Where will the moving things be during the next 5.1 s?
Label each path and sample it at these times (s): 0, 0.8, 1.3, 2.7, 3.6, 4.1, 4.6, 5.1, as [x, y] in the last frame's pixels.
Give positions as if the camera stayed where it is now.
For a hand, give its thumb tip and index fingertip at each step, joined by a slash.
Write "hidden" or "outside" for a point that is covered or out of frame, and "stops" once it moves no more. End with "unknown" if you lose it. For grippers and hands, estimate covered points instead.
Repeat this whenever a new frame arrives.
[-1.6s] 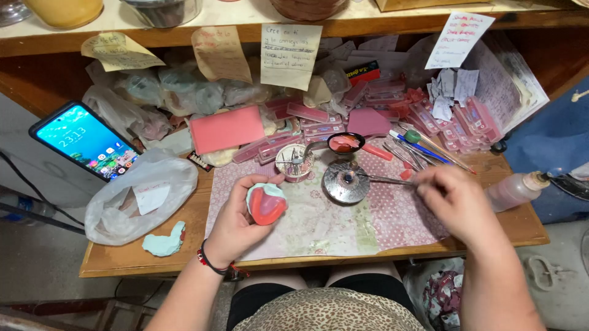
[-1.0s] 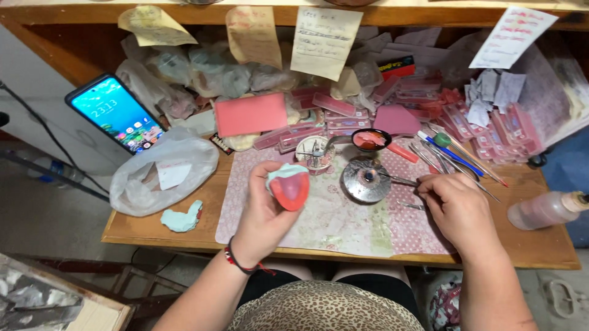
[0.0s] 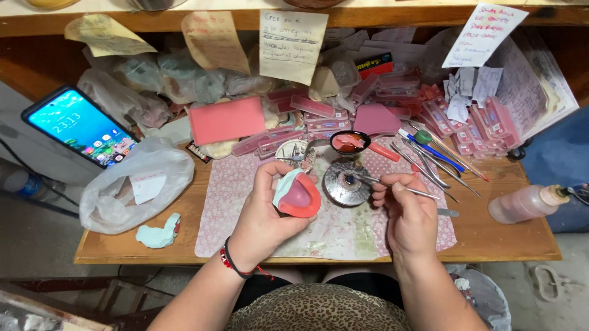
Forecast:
dental cast with red wax rim: [297, 194] [310, 196] [310, 194] [313, 202] stops
thin metal wax spatula: [393, 185] [396, 188] [394, 163] [368, 205] [367, 215] [363, 211] [362, 211] [365, 216]
left hand: [316, 216]/[294, 170] [312, 217]/[310, 170] [313, 212]/[309, 173] stops
right hand: [395, 184]/[385, 179] [398, 189]/[386, 181] [394, 160]/[389, 156] [371, 209]/[366, 200] [369, 222]/[362, 215] [366, 219]/[358, 210] [364, 218]/[357, 208] [367, 224]/[362, 215]

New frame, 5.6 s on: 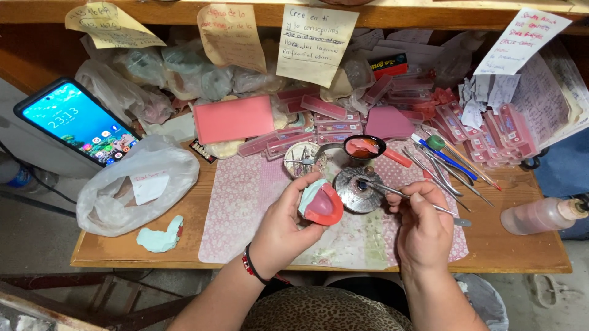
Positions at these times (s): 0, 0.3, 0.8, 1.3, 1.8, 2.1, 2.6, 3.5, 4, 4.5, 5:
thin metal wax spatula: [406, 197] [411, 197] [408, 175] [373, 220] [366, 233] [368, 229] [369, 235] [372, 235] [366, 236] [362, 239] [413, 190]
left hand: [324, 221]/[319, 175] [329, 221]/[321, 183] [331, 230]/[324, 181] [331, 227]/[326, 184] [327, 229]/[324, 185] [329, 230]/[324, 185] [329, 230]/[324, 185] [332, 230]/[323, 184] [332, 231]/[324, 184] [330, 231]/[324, 183] [327, 228]/[313, 171]
right hand: [413, 199]/[407, 192] [418, 199]/[413, 193] [411, 177]/[406, 169] [383, 228]/[375, 220] [372, 240]/[363, 231] [375, 238]/[367, 228] [376, 245]/[367, 237] [381, 245]/[373, 236] [374, 246]/[365, 236] [367, 247]/[359, 237] [423, 189]/[411, 186]

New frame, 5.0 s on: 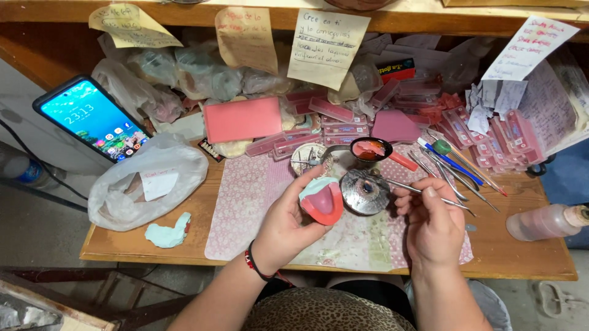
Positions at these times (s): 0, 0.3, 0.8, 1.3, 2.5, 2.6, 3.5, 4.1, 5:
dental cast with red wax rim: [321, 200] [317, 201] [317, 194] [323, 198] [327, 198] [327, 198] [333, 205] [332, 205] [328, 202]
thin metal wax spatula: [419, 191] [425, 195] [420, 195] [420, 198] [420, 199] [419, 199] [396, 221] [412, 208] [392, 215]
left hand: [332, 226]/[319, 170] [331, 225]/[309, 175] [328, 219]/[310, 170] [330, 218]/[312, 171] [332, 216]/[321, 171] [332, 215]/[322, 171] [321, 224]/[336, 185] [325, 222]/[332, 180] [324, 221]/[327, 177]
right hand: [428, 191]/[417, 187] [431, 192]/[421, 188] [431, 196]/[420, 192] [428, 197]/[417, 193] [428, 199]/[419, 194] [428, 199]/[419, 194] [401, 225]/[387, 217] [421, 212]/[405, 205] [395, 218]/[384, 211]

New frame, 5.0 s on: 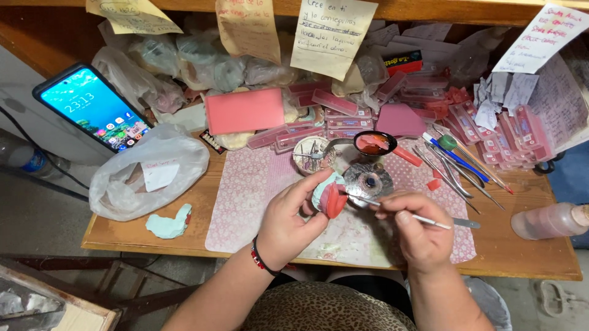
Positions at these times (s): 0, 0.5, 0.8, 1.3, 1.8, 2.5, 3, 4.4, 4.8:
thin metal wax spatula: [395, 210] [394, 219] [396, 211] [396, 218] [396, 227] [394, 218] [420, 196] [425, 171] [428, 175]
left hand: [325, 215]/[329, 170] [326, 216]/[329, 171] [325, 216]/[329, 173] [319, 217]/[329, 175] [325, 213]/[328, 175] [329, 214]/[327, 174] [330, 214]/[315, 168] [328, 211]/[312, 169] [329, 209]/[320, 166]
right hand: [397, 213]/[387, 205] [395, 222]/[383, 216] [401, 216]/[389, 209] [401, 223]/[388, 215] [399, 232]/[386, 224] [398, 223]/[386, 215] [422, 193]/[412, 189] [430, 168]/[420, 164] [437, 174]/[426, 169]

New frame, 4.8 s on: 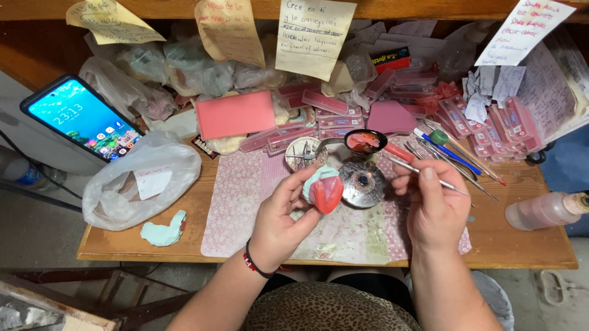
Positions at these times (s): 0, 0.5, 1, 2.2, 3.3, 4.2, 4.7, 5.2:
thin metal wax spatula: [417, 171] [387, 217] [382, 224] [389, 222] [412, 193] [403, 206] [377, 227] [371, 230]
left hand: [320, 209]/[309, 167] [314, 214]/[319, 176] [314, 214]/[318, 176] [314, 216]/[318, 176] [317, 212]/[300, 170] [315, 207]/[311, 174] stops
right hand: [426, 170]/[415, 165] [391, 224]/[380, 215] [384, 230]/[374, 222] [393, 228]/[382, 220] [409, 188]/[405, 185] [409, 207]/[397, 199] [377, 235]/[369, 223] [371, 239]/[363, 227]

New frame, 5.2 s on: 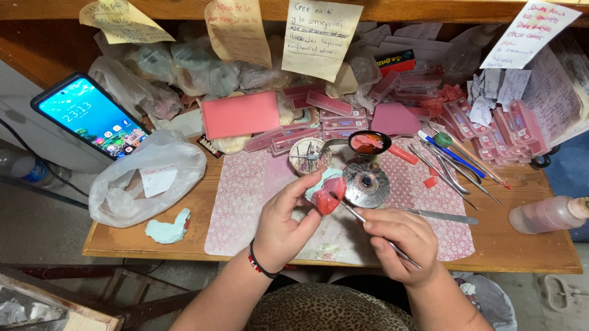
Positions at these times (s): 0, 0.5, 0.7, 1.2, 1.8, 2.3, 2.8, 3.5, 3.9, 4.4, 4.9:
dental cast with red wax rim: [327, 191] [328, 194] [324, 195] [317, 194] [315, 191] [311, 189] [313, 186] [313, 181] [314, 181] [316, 182] [319, 185]
thin metal wax spatula: [375, 231] [380, 229] [375, 236] [407, 220] [425, 176] [414, 195] [416, 196] stops
left hand: [317, 210]/[318, 178] [319, 211]/[318, 182] [326, 211]/[311, 188] [323, 210]/[301, 190] [317, 211]/[302, 167] [321, 209]/[302, 160] [323, 209]/[302, 159] [320, 206]/[298, 157] [319, 204]/[299, 154] [320, 205]/[302, 154] [325, 210]/[308, 161]
right hand: [375, 240]/[367, 227] [380, 240]/[372, 230] [378, 247]/[367, 235] [404, 230]/[398, 214] [425, 179]/[421, 171] [408, 189]/[399, 184] [412, 195]/[404, 188] [413, 198]/[404, 191] stops

